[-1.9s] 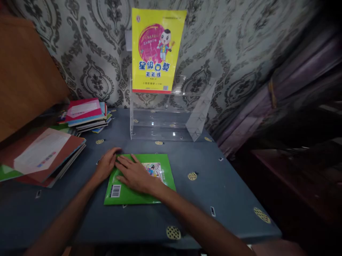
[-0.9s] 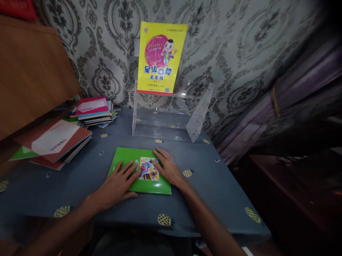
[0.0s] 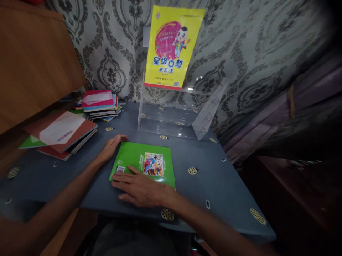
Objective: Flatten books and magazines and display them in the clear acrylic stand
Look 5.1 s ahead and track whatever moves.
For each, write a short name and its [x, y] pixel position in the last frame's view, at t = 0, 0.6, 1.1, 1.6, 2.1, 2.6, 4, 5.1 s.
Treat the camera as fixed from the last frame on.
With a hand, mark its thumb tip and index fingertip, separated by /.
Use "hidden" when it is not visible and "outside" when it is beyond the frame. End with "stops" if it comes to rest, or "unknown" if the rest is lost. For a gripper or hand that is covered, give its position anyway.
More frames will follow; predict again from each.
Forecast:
green illustrated Journey to the West book: [143, 164] [143, 164] [143, 164] [143, 164] [143, 164] [145, 158] [142, 171] [142, 169]
left hand: [121, 135]/[127, 139] [113, 129]/[123, 135] [130, 151]/[131, 142] [145, 191]/[150, 166] [145, 189]/[151, 171] [142, 173]/[147, 168] [122, 160]/[125, 154] [139, 153]/[139, 144]
right hand: [118, 198]/[109, 186] [119, 167]/[115, 153] [132, 158]/[135, 144] [160, 159]/[161, 147] [162, 197]/[161, 171] [167, 168]/[166, 159] [128, 157]/[128, 148] [156, 136]/[148, 132]

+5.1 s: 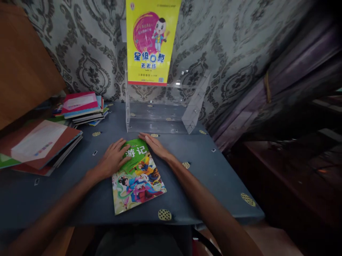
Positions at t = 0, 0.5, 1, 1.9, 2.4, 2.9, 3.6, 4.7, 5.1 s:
left hand: [130, 156]/[130, 146] [145, 161]/[149, 152] [153, 193]/[164, 185] [128, 155]/[134, 161] [116, 149]/[125, 155] [102, 142]/[109, 145] [109, 143]/[114, 146] [122, 151]/[123, 149] [124, 154]/[125, 149]
right hand: [145, 137]/[137, 133] [145, 135]/[137, 132] [143, 136]/[136, 133] [135, 175]/[135, 160] [118, 197]/[124, 172] [146, 181]/[147, 160] [139, 157]/[140, 145] [142, 156]/[142, 145] [142, 156]/[141, 146]

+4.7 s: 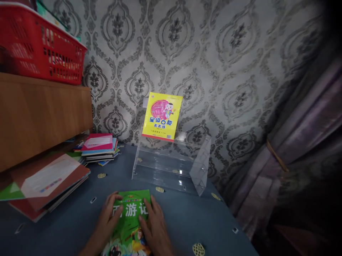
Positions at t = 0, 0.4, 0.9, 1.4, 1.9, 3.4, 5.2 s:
green illustrated Journey to the West book: [130, 229] [130, 229] [130, 229] [130, 229] [130, 229] [138, 236] [131, 241]
orange-brown hidden-picture puzzle book: [50, 177] [50, 177] [50, 177] [50, 177] [50, 177] [50, 177] [52, 161]
left hand: [121, 204]/[122, 201] [122, 209]/[124, 200] [120, 204]/[121, 196] [130, 206]/[132, 199] [136, 209]/[136, 207] [143, 204]/[142, 194] [58, 169]/[56, 170]
right hand: [141, 217]/[143, 200] [141, 216]/[142, 200] [141, 217]/[141, 202] [150, 212]/[150, 199] [166, 228]/[162, 212] [164, 239]/[160, 210] [149, 251]/[149, 223]

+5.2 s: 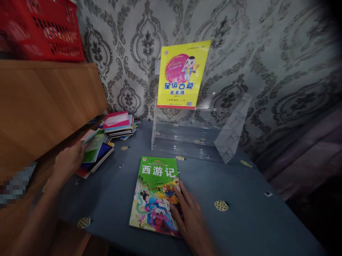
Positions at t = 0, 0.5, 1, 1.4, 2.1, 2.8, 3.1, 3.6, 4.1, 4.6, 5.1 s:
orange-brown hidden-picture puzzle book: [83, 139] [92, 152] [116, 163] [124, 172] [116, 163] [150, 187] [156, 193] stops
left hand: [88, 145]/[88, 146] [95, 162]/[101, 155] [115, 183]/[125, 170] [120, 196]/[133, 181] [114, 145]/[107, 152] [137, 148]/[135, 151] [146, 168]/[144, 160] [146, 168]/[145, 160] [144, 163]/[144, 159] [146, 164]/[144, 160] [147, 164]/[142, 160]
right hand: [173, 204]/[172, 184] [173, 204]/[172, 185] [156, 188]/[155, 168] [142, 183]/[137, 173] [145, 175]/[142, 171] [161, 192]/[158, 183] [170, 195]/[170, 193] [179, 188]/[177, 187] [136, 184]/[139, 165] [165, 171]/[164, 161] [176, 162]/[177, 154]

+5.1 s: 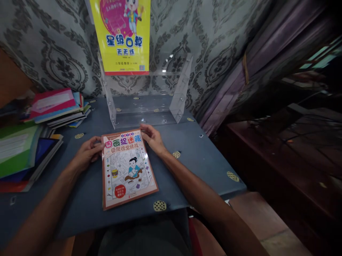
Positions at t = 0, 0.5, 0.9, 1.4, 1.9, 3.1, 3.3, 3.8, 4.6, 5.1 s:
left hand: [109, 144]/[103, 142] [115, 145]/[115, 137] [139, 164]/[146, 154] [140, 206]/[156, 196] [113, 174]/[114, 156] [104, 182]/[109, 177] [104, 182]/[110, 177] [104, 175]/[110, 173] [106, 148]/[104, 142] [111, 151]/[109, 140]
right hand: [139, 133]/[139, 125] [137, 134]/[135, 135] [137, 135]/[135, 135] [137, 135]/[136, 136] [137, 136]/[135, 136] [136, 137]/[136, 136] [136, 137]/[136, 137] [136, 138]/[136, 137] [137, 137]/[135, 134] [138, 135]/[136, 133]

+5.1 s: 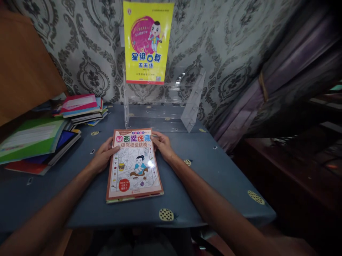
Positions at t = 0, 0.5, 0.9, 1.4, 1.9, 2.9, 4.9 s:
left hand: [123, 146]/[121, 138] [122, 144]/[119, 135] [124, 149]/[122, 138] [123, 150]/[122, 137] [124, 151]/[122, 138] [119, 153]/[121, 139] [119, 152]/[121, 140]
right hand: [149, 136]/[147, 135] [146, 146]/[146, 144] [147, 144]/[147, 143] [147, 143]/[147, 142] [147, 141]/[143, 137] [147, 143]/[143, 138] [190, 202]/[167, 197]

